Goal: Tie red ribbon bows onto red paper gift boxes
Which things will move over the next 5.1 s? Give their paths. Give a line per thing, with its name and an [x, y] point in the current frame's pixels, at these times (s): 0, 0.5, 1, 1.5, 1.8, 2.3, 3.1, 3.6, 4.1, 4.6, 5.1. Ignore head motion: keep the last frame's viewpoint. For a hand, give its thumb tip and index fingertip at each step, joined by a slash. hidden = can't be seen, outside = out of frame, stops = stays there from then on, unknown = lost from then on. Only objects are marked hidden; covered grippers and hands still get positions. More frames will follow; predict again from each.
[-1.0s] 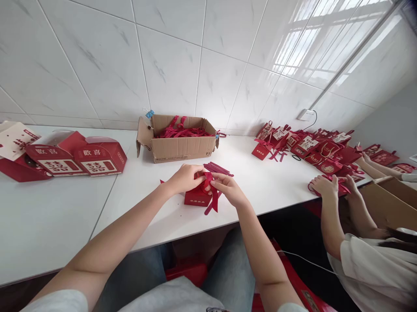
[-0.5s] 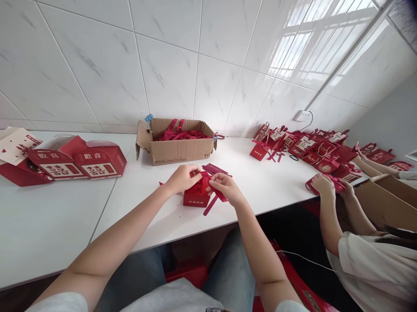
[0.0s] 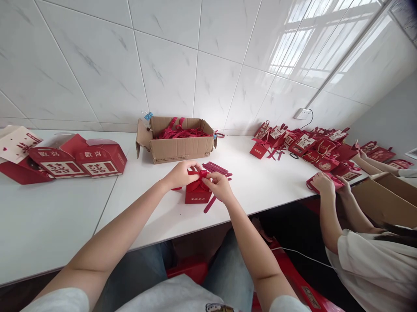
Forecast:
small red paper gift box: [197, 191] [197, 192] [198, 196] [199, 197] [201, 198] [201, 198] [198, 199] stops
red satin ribbon: [203, 177] [205, 178] [208, 183] [208, 186] [206, 184] [204, 183] [202, 181] [202, 183] [200, 186] stops
left hand: [199, 175]/[201, 173] [196, 177]/[185, 179] [194, 183]/[189, 187] [194, 187]/[190, 191] [194, 187]/[191, 191] [194, 187]/[194, 187] [211, 166]/[206, 166] [200, 183]/[196, 186] [200, 191]/[197, 187] [197, 189]/[198, 186] [199, 187]/[200, 185]
right hand: [203, 178]/[201, 180] [206, 177]/[204, 181] [208, 183]/[210, 188] [210, 187]/[207, 187] [206, 187]/[205, 191] [206, 183]/[207, 188] [200, 186]/[200, 194] [201, 187]/[204, 184] [200, 187]/[201, 188] [202, 191]/[198, 188] [201, 191]/[199, 186]

